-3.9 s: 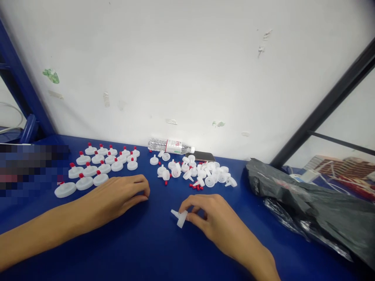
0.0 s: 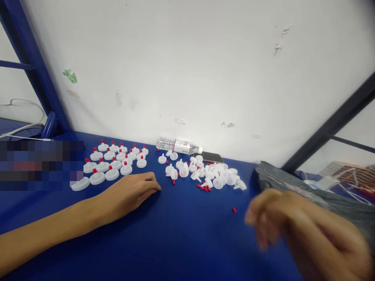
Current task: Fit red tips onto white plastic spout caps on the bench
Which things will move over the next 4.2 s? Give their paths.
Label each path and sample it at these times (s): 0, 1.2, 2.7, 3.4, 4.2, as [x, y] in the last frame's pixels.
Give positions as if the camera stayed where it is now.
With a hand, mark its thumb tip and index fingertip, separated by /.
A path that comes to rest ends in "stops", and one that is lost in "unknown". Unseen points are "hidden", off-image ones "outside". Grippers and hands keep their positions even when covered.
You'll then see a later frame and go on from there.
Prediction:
white spout cap: [240, 185] [250, 197] [167, 195] [141, 170] [140, 170]
white spout cap: hidden hidden hidden [219, 182] [220, 191]
left hand: [154, 188]/[160, 193] [156, 184]/[156, 185] [166, 188]/[168, 187] [144, 164]/[143, 167] [143, 164]/[143, 166]
right hand: [259, 204]/[259, 232] [247, 194]/[243, 189] [174, 205]/[180, 180] [231, 176]/[226, 171] [225, 190]/[218, 179]

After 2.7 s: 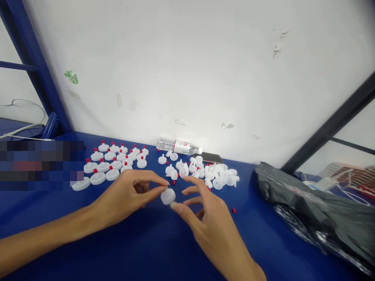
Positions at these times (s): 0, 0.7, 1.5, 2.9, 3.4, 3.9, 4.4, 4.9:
white spout cap: [168, 196] [141, 171] stops
white spout cap: hidden [219, 183] [220, 192] [239, 187] [179, 212] [167, 200] [169, 204] [170, 217]
small red tip: [234, 210] [234, 210] [234, 210] [234, 210] [234, 210] [234, 210] [209, 208] [171, 205]
left hand: [166, 188]/[168, 188] [145, 164]/[143, 168] [144, 164]/[143, 167] [146, 169]/[149, 166] [179, 217]/[183, 198] [175, 207]/[178, 199] [177, 210]/[177, 200] [179, 226]/[172, 223]
right hand: [174, 205]/[181, 181] [231, 177]/[225, 172] [225, 191]/[217, 180] [238, 185]/[236, 177] [182, 222]/[182, 174] [236, 202]/[238, 210] [231, 202]/[228, 207] [174, 206]/[167, 207]

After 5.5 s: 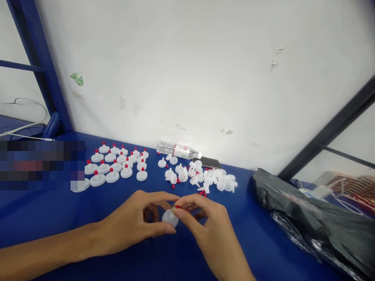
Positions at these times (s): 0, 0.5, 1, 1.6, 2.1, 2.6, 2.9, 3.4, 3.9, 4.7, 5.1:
white spout cap: [170, 219] [171, 221] [158, 200] [138, 187] [135, 185] stops
white spout cap: hidden hidden hidden [208, 186] [208, 186] [212, 187] [191, 196] [177, 197] [168, 217] [169, 229] [169, 229]
small red tip: [177, 207] [166, 198] [158, 192] [138, 178] stops
small red tip: [206, 202] [206, 202] [206, 202] [206, 202] [206, 202] [206, 202] [206, 202] [206, 202] hidden hidden [173, 221]
left hand: [178, 230]/[183, 205] [171, 230]/[184, 208] [162, 194]/[165, 198] [142, 181]/[142, 184] [138, 177]/[139, 182] [146, 178]/[146, 175] [168, 204]/[177, 188] [172, 197]/[174, 200] [169, 210]/[168, 216] [175, 240]/[168, 235] [173, 240]/[169, 232]
right hand: [175, 209]/[172, 209] [176, 210]/[170, 211] [203, 188]/[199, 186] [217, 190]/[211, 184] [217, 202]/[203, 188] [216, 191]/[207, 186] [197, 204]/[191, 194] [208, 197]/[202, 196] [213, 205]/[208, 210] [168, 224]/[163, 224] [170, 226]/[165, 227]

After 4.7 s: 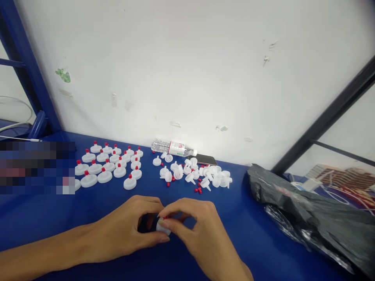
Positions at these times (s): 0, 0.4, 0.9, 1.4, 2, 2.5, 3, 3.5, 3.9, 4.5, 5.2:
white spout cap: [163, 227] [164, 227] [165, 229] [125, 209] [115, 186] stops
white spout cap: [205, 183] [205, 183] [205, 183] [205, 183] [205, 183] [213, 192] [214, 183] [217, 185] [213, 186] [200, 193] [190, 205]
small red tip: hidden [167, 219] [168, 218] [124, 198] [114, 177] stops
small red tip: [168, 184] [168, 184] [168, 184] [168, 184] [168, 184] [168, 184] [168, 184] [171, 187] [173, 190] [177, 195] [180, 194]
left hand: [169, 238]/[162, 233] [167, 239]/[164, 230] [160, 222]/[172, 223] [124, 196]/[126, 205] [110, 170]/[110, 183] [110, 175]/[111, 184] [147, 182]/[150, 182] [153, 182]/[167, 184] [156, 191]/[168, 193] [179, 197]/[181, 195] [180, 195]/[185, 191]
right hand: [161, 223]/[156, 223] [164, 225]/[159, 225] [171, 223]/[180, 221] [190, 206]/[202, 210] [210, 194]/[203, 182] [217, 197]/[211, 194] [211, 184]/[210, 176] [208, 184]/[207, 178] [204, 186]/[202, 183] [193, 193]/[190, 195] [186, 207]/[181, 205]

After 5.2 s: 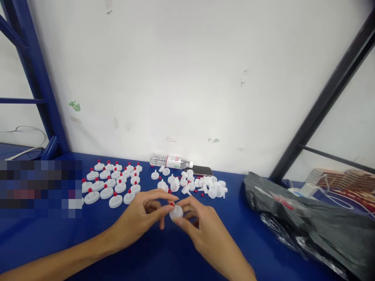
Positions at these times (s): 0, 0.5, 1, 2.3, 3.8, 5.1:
white spout cap: [176, 212] [139, 205] [101, 205] [108, 202] stops
white spout cap: hidden hidden hidden [212, 185] [199, 190] [94, 207]
small red tip: [172, 205] hidden hidden [107, 194] stops
small red tip: hidden hidden hidden hidden [203, 184] [106, 197]
left hand: [173, 206]/[178, 202] [150, 204]/[158, 201] [102, 199]/[101, 199] unknown
right hand: [178, 216]/[174, 215] [177, 223]/[175, 202] [212, 191]/[208, 190] [207, 188]/[206, 183] [197, 194]/[194, 185] [214, 179]/[208, 178]

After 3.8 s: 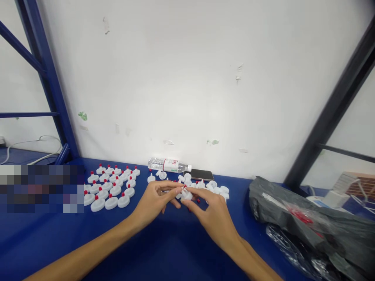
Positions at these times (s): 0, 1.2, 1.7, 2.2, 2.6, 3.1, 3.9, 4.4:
white spout cap: [186, 195] [84, 209] stops
white spout cap: hidden hidden [209, 198] [209, 201] [207, 193] [203, 193] [192, 197] [193, 195]
small red tip: [184, 188] [85, 199] [82, 200] hidden hidden hidden [82, 201] [82, 201]
left hand: [184, 189]/[185, 187] [82, 199]/[82, 202] [82, 195]/[81, 195] [156, 212]/[164, 209] [187, 208]/[192, 211] [186, 209]/[190, 210] [189, 193]/[189, 192] [189, 197]/[191, 197]
right hand: [185, 199]/[184, 189] [206, 183]/[200, 183] [208, 198]/[210, 194] [211, 199]/[209, 196] [208, 195]/[207, 189] [201, 195]/[201, 191] [192, 191]/[193, 192] [192, 191]/[189, 188]

